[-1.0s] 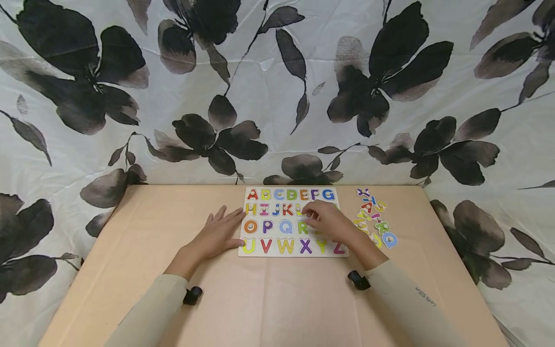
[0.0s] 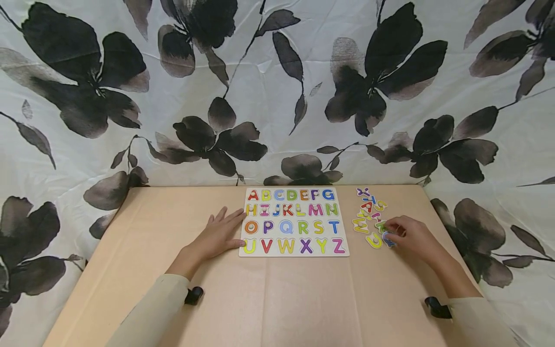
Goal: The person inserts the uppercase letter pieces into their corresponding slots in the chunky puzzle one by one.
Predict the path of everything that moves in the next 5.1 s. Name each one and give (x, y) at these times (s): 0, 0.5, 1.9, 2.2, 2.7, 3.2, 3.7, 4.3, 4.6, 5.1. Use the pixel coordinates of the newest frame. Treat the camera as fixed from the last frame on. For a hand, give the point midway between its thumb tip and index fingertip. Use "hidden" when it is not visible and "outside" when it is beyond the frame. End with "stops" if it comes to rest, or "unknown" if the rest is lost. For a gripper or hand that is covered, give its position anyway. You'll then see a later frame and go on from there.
light blue letter Q piece: (388, 239) (388, 238) (318, 222) (302, 220) (285, 226) stops
right hand: (385, 233) (388, 240) (317, 222) (300, 221) (285, 227) (282, 229) (279, 230) (319, 217) (352, 219) (380, 225)

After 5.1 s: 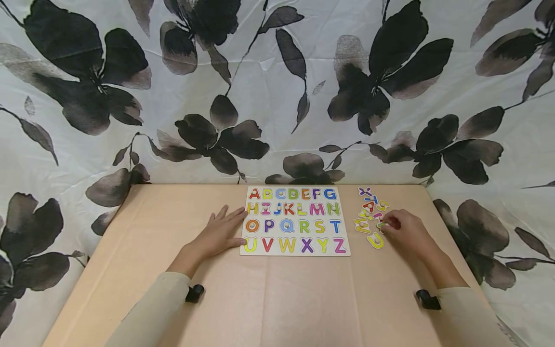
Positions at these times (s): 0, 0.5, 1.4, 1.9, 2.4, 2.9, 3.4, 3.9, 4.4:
green letter R piece: (382, 226) (382, 225) (339, 214) (314, 218) (304, 223) stops
right hand: (383, 226) (385, 227) (339, 215) (312, 220) (301, 223) (299, 225) (322, 217) (364, 207) (379, 201)

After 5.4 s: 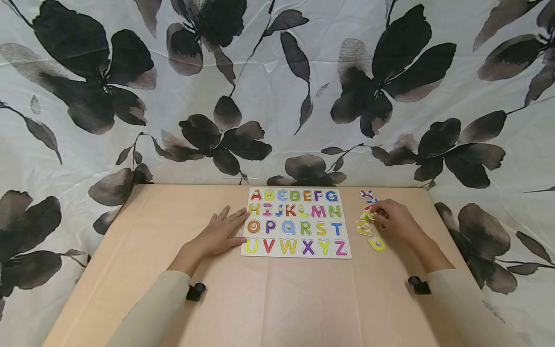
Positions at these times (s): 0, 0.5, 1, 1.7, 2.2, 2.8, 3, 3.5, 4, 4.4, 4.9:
yellow letter S piece: (370, 215) (349, 216) (326, 221) (321, 227) (320, 227) (321, 225) (320, 225) stops
right hand: (372, 216) (350, 218) (326, 222) (317, 230) (318, 226) (337, 215) (321, 225) (316, 230) (350, 213) (374, 202) (372, 202)

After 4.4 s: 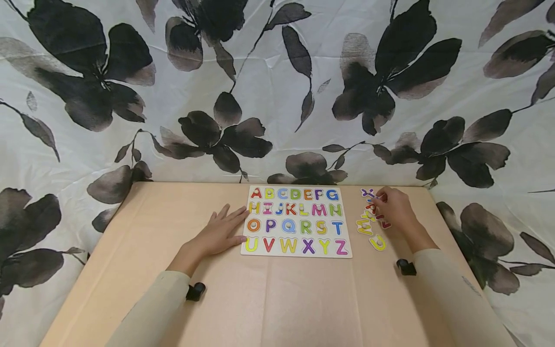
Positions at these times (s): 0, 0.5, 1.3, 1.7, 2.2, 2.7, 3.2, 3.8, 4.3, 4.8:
blue letter T piece: (375, 200) (373, 198) (351, 216) (338, 225) stops
yellow letter U piece: (378, 243) (378, 243) (378, 243) (378, 243) (378, 243) (378, 243) (378, 243) (377, 242) (355, 234) (320, 230)
right hand: (375, 199) (373, 199) (352, 217) (340, 226) (335, 229) (339, 227) (369, 227) (378, 245) (359, 236) (319, 233)

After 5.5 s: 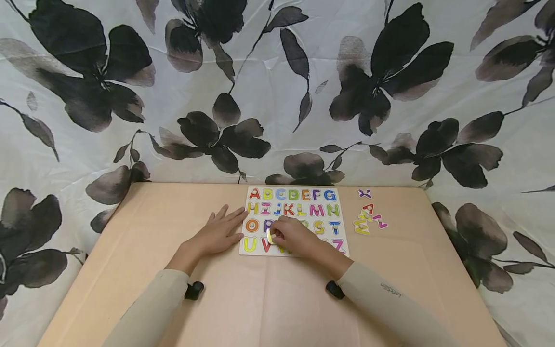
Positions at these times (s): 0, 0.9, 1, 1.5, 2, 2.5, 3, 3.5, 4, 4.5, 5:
yellow letter U piece: (271, 236) (249, 242) stops
red letter V piece: (369, 208) (369, 208) (369, 208) (369, 208) (369, 208) (368, 208) (367, 207) (362, 210) (339, 218) (306, 225) (281, 233)
right hand: (272, 238) (248, 243) (248, 243) (260, 237) (310, 225) (359, 210) (368, 211) (364, 210) (339, 219) (306, 227) (279, 234)

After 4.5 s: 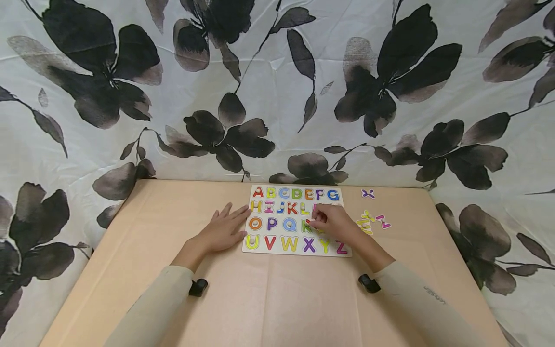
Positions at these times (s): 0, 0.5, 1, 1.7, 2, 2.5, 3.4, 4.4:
red letter V piece: (310, 223) (285, 230) (270, 240) stops
yellow letter W piece: (365, 227) (365, 227) (365, 227) (365, 227) (365, 227) (364, 226) (363, 223) (324, 228)
right hand: (310, 224) (283, 231) (268, 239) (267, 239) (282, 232) (324, 224) (363, 224) (323, 230)

